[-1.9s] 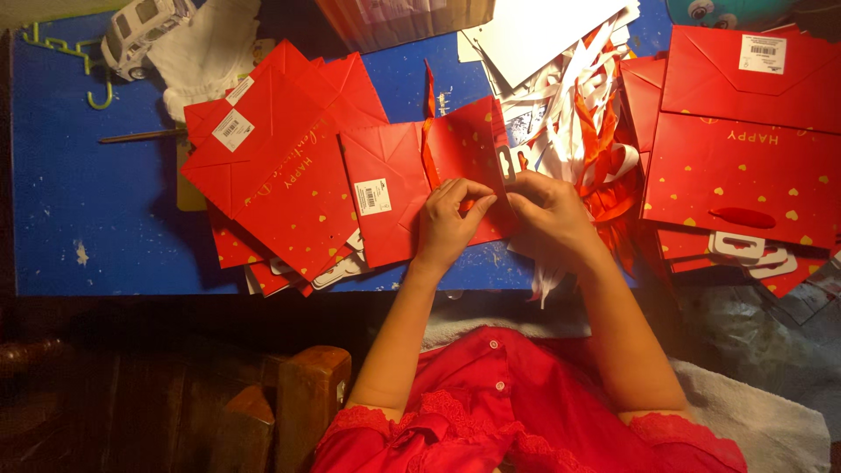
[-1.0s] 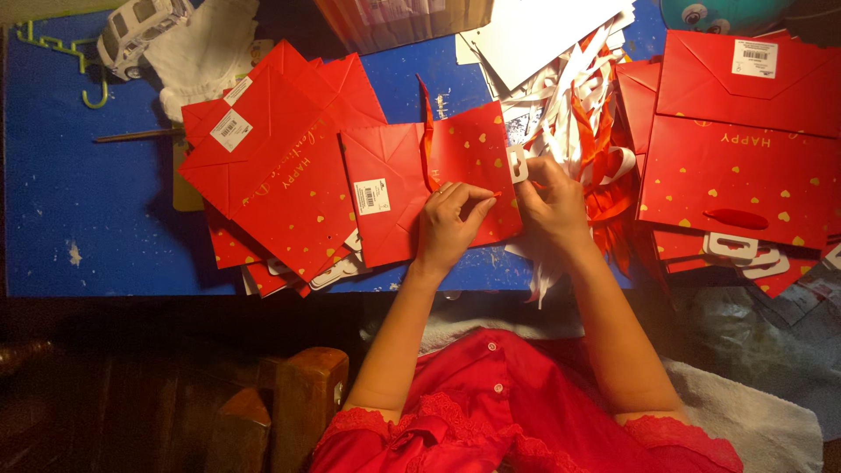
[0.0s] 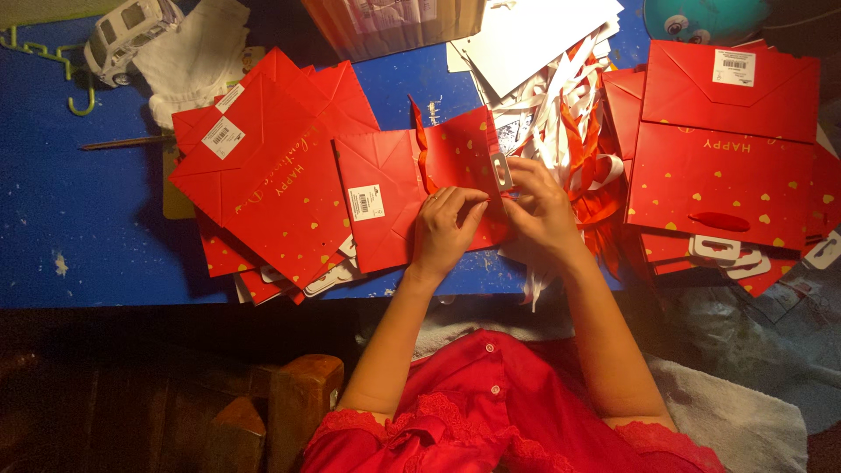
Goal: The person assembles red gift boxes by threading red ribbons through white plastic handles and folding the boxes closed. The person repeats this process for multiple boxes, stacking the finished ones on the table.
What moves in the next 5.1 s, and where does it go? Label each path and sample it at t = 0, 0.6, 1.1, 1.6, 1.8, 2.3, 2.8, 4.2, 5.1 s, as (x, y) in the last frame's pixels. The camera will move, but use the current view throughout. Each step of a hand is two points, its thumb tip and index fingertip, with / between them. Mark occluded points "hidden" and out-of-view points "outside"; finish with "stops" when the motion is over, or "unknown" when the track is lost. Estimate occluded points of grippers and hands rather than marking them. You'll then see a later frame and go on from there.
red satin ribbon: (423, 160) (425, 161) (431, 166) (437, 191) (437, 191) (482, 200) (492, 200) (493, 203) (503, 193)
left hand: (484, 204)/(481, 199) (498, 215)/(478, 198) (480, 205)/(464, 188) (483, 205)/(466, 192) (483, 206)/(466, 191) (482, 207)/(467, 197) (477, 205)/(465, 197) (480, 207)/(467, 203) (485, 207)/(471, 204)
right hand: (506, 199)/(501, 176) (501, 211)/(500, 198) (497, 207)/(493, 198) (535, 182)/(540, 169) (524, 193)/(524, 182) (487, 211)/(487, 200) (504, 192)/(509, 189) (493, 207)/(493, 192) (516, 192)/(521, 181)

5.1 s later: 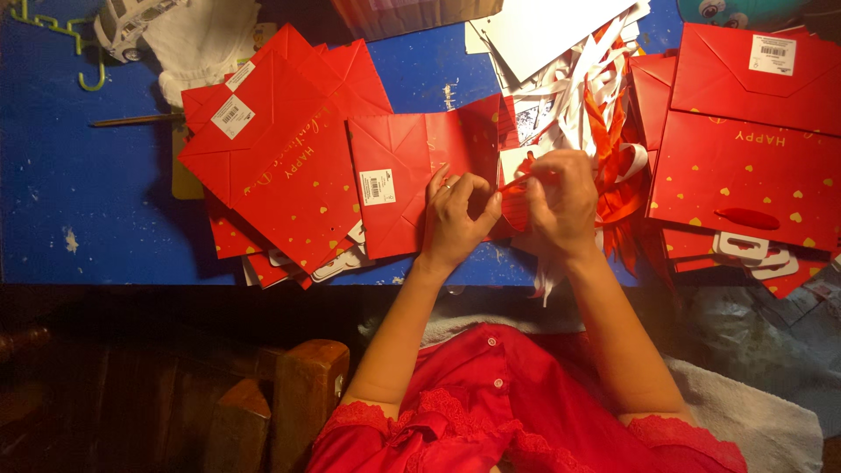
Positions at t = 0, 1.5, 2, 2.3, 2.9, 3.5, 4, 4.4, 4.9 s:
red Valentine gift bag: (432, 177) (429, 181) (431, 180) (431, 180) (429, 182) (431, 183) (433, 186) (433, 188) (434, 160)
red satin ribbon: (518, 181) hidden hidden hidden hidden hidden (652, 215) (628, 181) (632, 190)
left hand: (498, 196)/(484, 192) (501, 197)/(486, 197) (497, 196)/(491, 193) (494, 194)/(491, 187) (492, 197)/(491, 190) (493, 195)/(488, 187) (491, 200)/(487, 197) (490, 205)/(486, 193) (497, 251)/(503, 245)
right hand: (531, 180)/(537, 169) (506, 200)/(510, 189) (523, 186)/(526, 169) (510, 202)/(512, 182) (515, 199)/(524, 194) (526, 193)/(530, 190) (785, 205)/(808, 182) (569, 142)/(568, 132) (563, 160)/(565, 156)

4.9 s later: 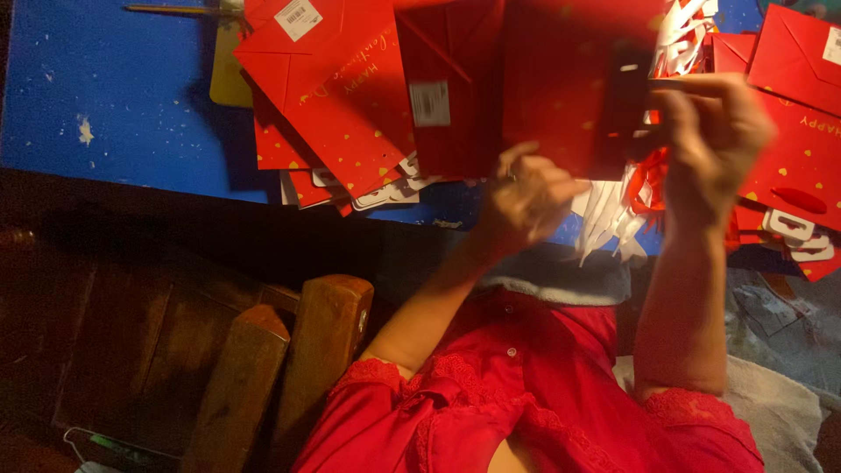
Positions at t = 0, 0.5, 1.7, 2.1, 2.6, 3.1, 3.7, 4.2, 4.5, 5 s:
red Valentine gift bag: (528, 85) (536, 102) (523, 100) (526, 100) (524, 100) (524, 103) (527, 103) (526, 103) (528, 103) (535, 102)
red satin ribbon: hidden (584, 163) (574, 135) (575, 134) (571, 132) (571, 135) (565, 143) (567, 138) (565, 126) (573, 140)
left hand: (568, 192)/(584, 182) (558, 176)/(565, 166) (588, 124)/(578, 125) (585, 130)/(579, 131) (589, 128)/(582, 125) (585, 130)/(581, 118) (562, 128)/(568, 112) (577, 127)/(574, 120) (578, 126)/(567, 111) (594, 141)/(591, 118)
right hand: (670, 101)/(671, 97) (597, 195)/(596, 186) (598, 136)/(602, 125) (599, 133)/(601, 112) (615, 139)/(591, 134) (589, 146)/(585, 129) (596, 134)/(589, 127) (593, 136)/(590, 125) (595, 136)/(592, 126) (596, 141)/(597, 125)

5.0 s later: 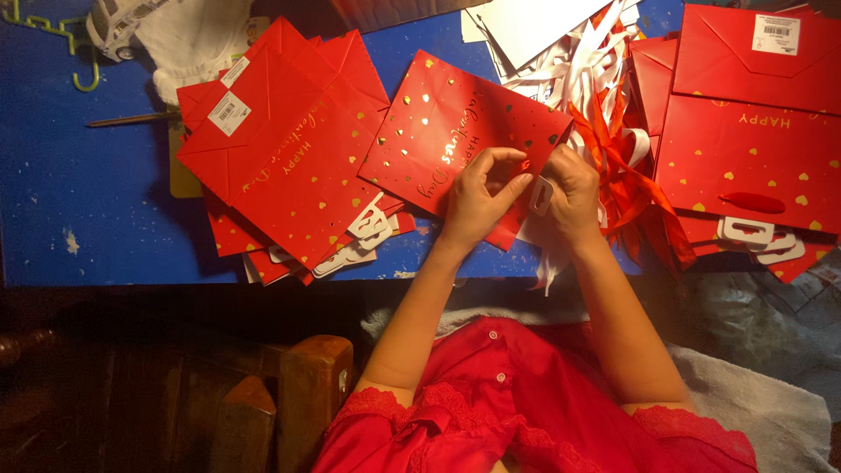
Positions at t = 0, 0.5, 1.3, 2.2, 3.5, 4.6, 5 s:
red Valentine gift bag: (464, 147) (466, 147) (464, 147) (463, 147) (455, 138) stops
red satin ribbon: (507, 177) (499, 173) (494, 166) (500, 172) (501, 150) (495, 149) (485, 153)
left hand: (528, 176)/(521, 154) (500, 162)/(499, 167) (510, 163)/(507, 151) (500, 153)/(501, 145) (496, 150)/(497, 149) (497, 138)/(491, 136) (505, 137)/(501, 132)
right hand: (531, 174)/(530, 158) (549, 156)/(546, 144) (539, 157)/(539, 152) (528, 184)/(530, 193) (543, 118)/(537, 125) (522, 137)/(515, 140) (520, 144)/(514, 144)

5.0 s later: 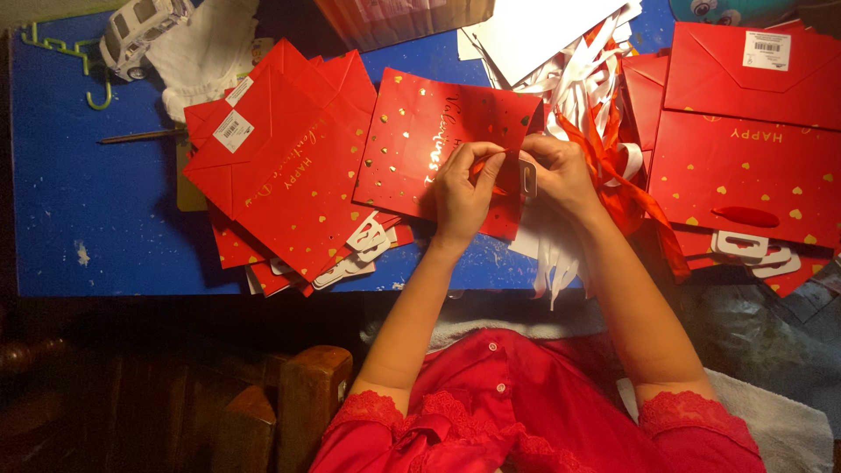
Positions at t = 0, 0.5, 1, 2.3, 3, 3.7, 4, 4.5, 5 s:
left hand: (500, 153)/(496, 148) (493, 152)/(489, 143) (490, 155)/(488, 153) (499, 161)/(497, 150) (501, 163)/(478, 136) (502, 161)/(492, 148) (502, 160)/(495, 151) (494, 160)/(489, 152) (507, 162)/(499, 146)
right hand: (516, 158)/(511, 158) (517, 155)/(508, 152) (517, 157)/(512, 158) (516, 158)/(514, 132) (513, 166)/(505, 145) (511, 169)/(505, 150) (515, 166)/(509, 151) (521, 158)/(519, 160) (517, 162)/(517, 164)

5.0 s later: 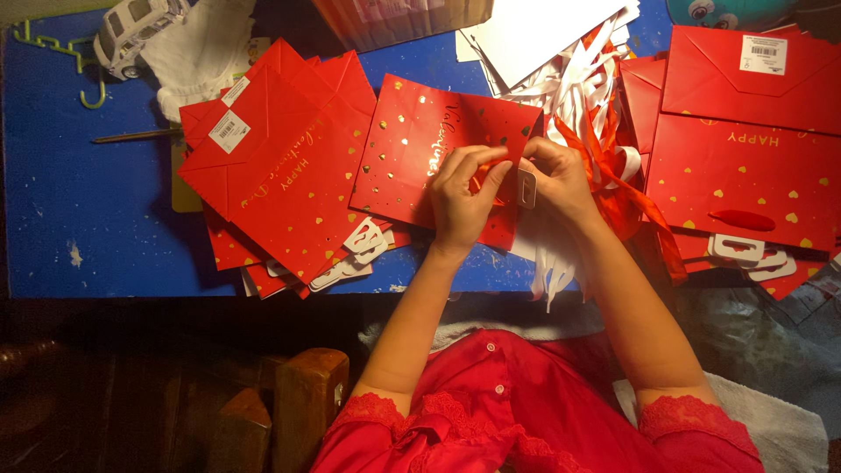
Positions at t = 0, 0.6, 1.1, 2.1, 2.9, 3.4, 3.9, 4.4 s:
red satin ribbon: (478, 179) (481, 178) (476, 176) (483, 177) (474, 173) (472, 174) (455, 186) (427, 148)
left hand: (506, 163)/(498, 147) (502, 162)/(494, 145) (491, 151)/(487, 147) (478, 152)/(480, 152) (495, 156)/(488, 154) (493, 156)/(490, 154) (451, 148)/(445, 145) (525, 202)/(509, 184)
right hand: (515, 163)/(515, 164) (515, 161)/(515, 163) (518, 158)/(514, 159) (513, 161)/(512, 161) (515, 156)/(513, 156) (521, 156)/(520, 153) (535, 140)/(522, 150) (540, 133)/(521, 149)

